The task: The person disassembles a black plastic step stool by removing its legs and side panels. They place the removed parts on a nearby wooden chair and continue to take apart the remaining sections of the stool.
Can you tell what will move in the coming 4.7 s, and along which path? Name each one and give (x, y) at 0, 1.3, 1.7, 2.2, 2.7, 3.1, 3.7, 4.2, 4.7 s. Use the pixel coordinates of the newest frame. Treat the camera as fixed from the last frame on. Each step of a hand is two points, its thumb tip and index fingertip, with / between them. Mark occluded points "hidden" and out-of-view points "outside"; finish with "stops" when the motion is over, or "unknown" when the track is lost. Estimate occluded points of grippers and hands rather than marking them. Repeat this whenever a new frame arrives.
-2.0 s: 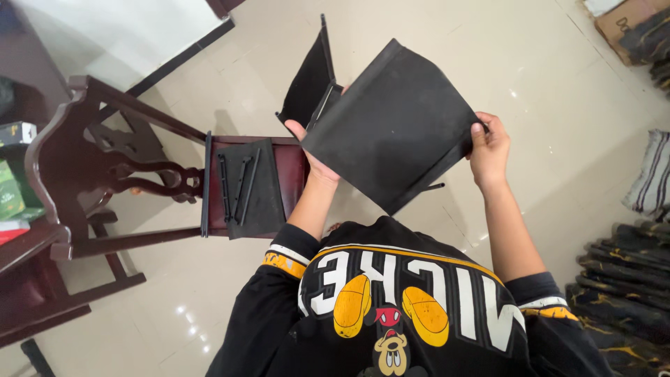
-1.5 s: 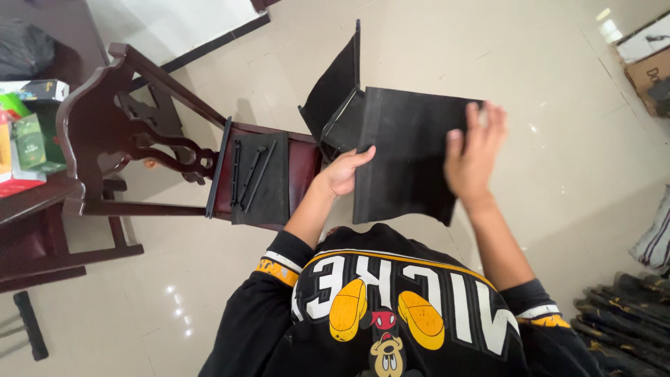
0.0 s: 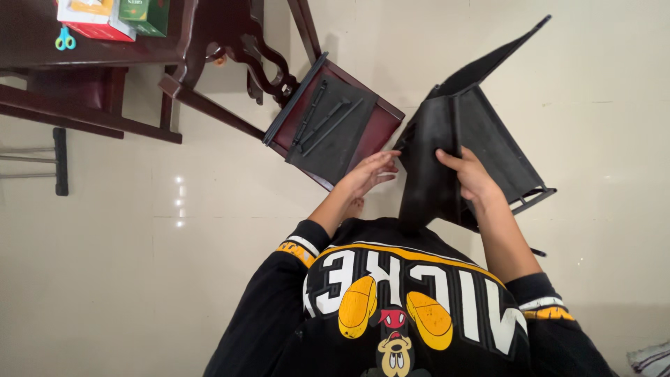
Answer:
black fabric panel: (431, 159) (334, 123) (335, 131) (332, 108) (331, 119) (340, 113) stops
black rod: (536, 251) (536, 251) (536, 251) (536, 251) (536, 251) (536, 251) (541, 218) (539, 209) (549, 215)
left hand: (388, 157)/(397, 153) (327, 132)/(317, 121) (332, 130)/(325, 118) (320, 120)/(316, 112) (337, 131)/(326, 127) (416, 139)/(421, 127) (501, 197)/(510, 190) (497, 211)/(513, 198) (472, 219)/(492, 200)
right hand: (439, 153)/(433, 148) (407, 163)/(404, 155) (404, 163)/(400, 155) (406, 163)/(402, 155) (415, 157)/(412, 148) (553, 185)/(559, 179) (560, 211)/(544, 214) (543, 193)/(536, 213) (541, 211)/(556, 227)

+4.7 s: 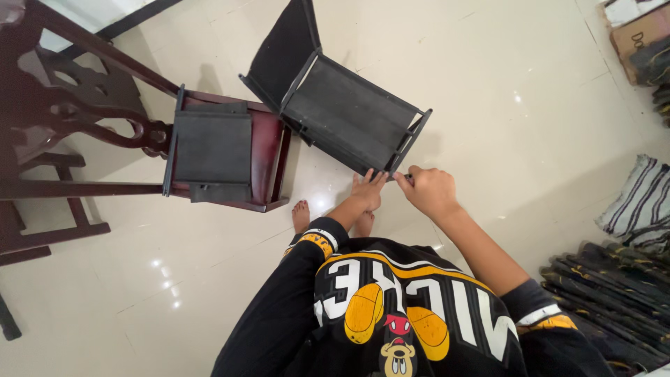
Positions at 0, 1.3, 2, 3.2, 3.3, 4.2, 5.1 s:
right hand: (394, 176)/(414, 185) (412, 191)/(417, 185) (419, 184)/(420, 183) (408, 182)/(420, 182) (406, 177)/(421, 181) (415, 191)/(412, 187) (406, 183)/(417, 183)

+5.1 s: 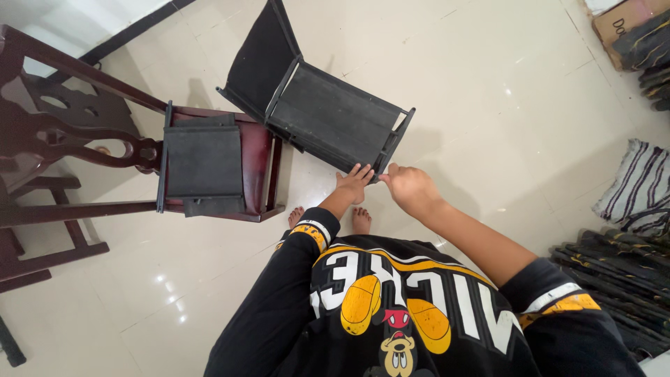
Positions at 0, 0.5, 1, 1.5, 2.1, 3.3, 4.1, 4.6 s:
black rod: hidden (384, 185) hidden hidden hidden (382, 191) (360, 150) (276, 185)
right hand: (382, 180)/(393, 179) (403, 197)/(404, 195) (368, 188)/(374, 190) (381, 172)/(387, 181) (370, 177)/(376, 185) (367, 191)/(390, 194) (422, 115)/(398, 132) (330, 168)/(326, 180)

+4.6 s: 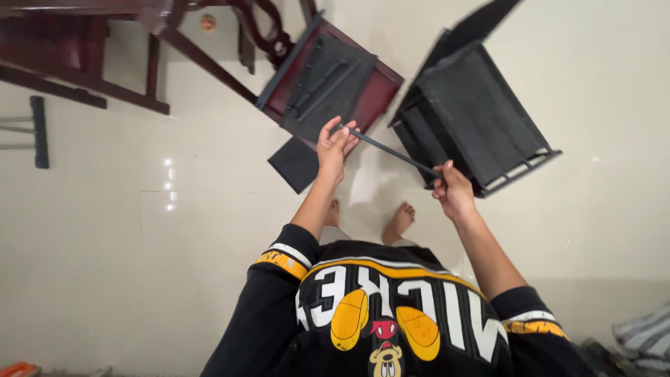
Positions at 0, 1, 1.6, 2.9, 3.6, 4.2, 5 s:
black fabric panel: (294, 163) (294, 163) (284, 163) (261, 167) (340, 145) (379, 112) (384, 139)
black rod: (390, 151) (310, 85) (309, 82) (309, 82) (309, 82) hidden hidden
left hand: (347, 129)/(339, 118) (287, 140)/(282, 131) (281, 158)/(274, 146) (271, 175)/(269, 173) (340, 130)/(329, 120) (341, 114)/(328, 94) (323, 107)/(318, 96)
right hand: (450, 161)/(436, 170) (301, 117)/(311, 112) (302, 179)/(300, 174) (283, 187)/(281, 186) (355, 140)/(350, 134) (405, 118)/(408, 108) (401, 127)/(401, 123)

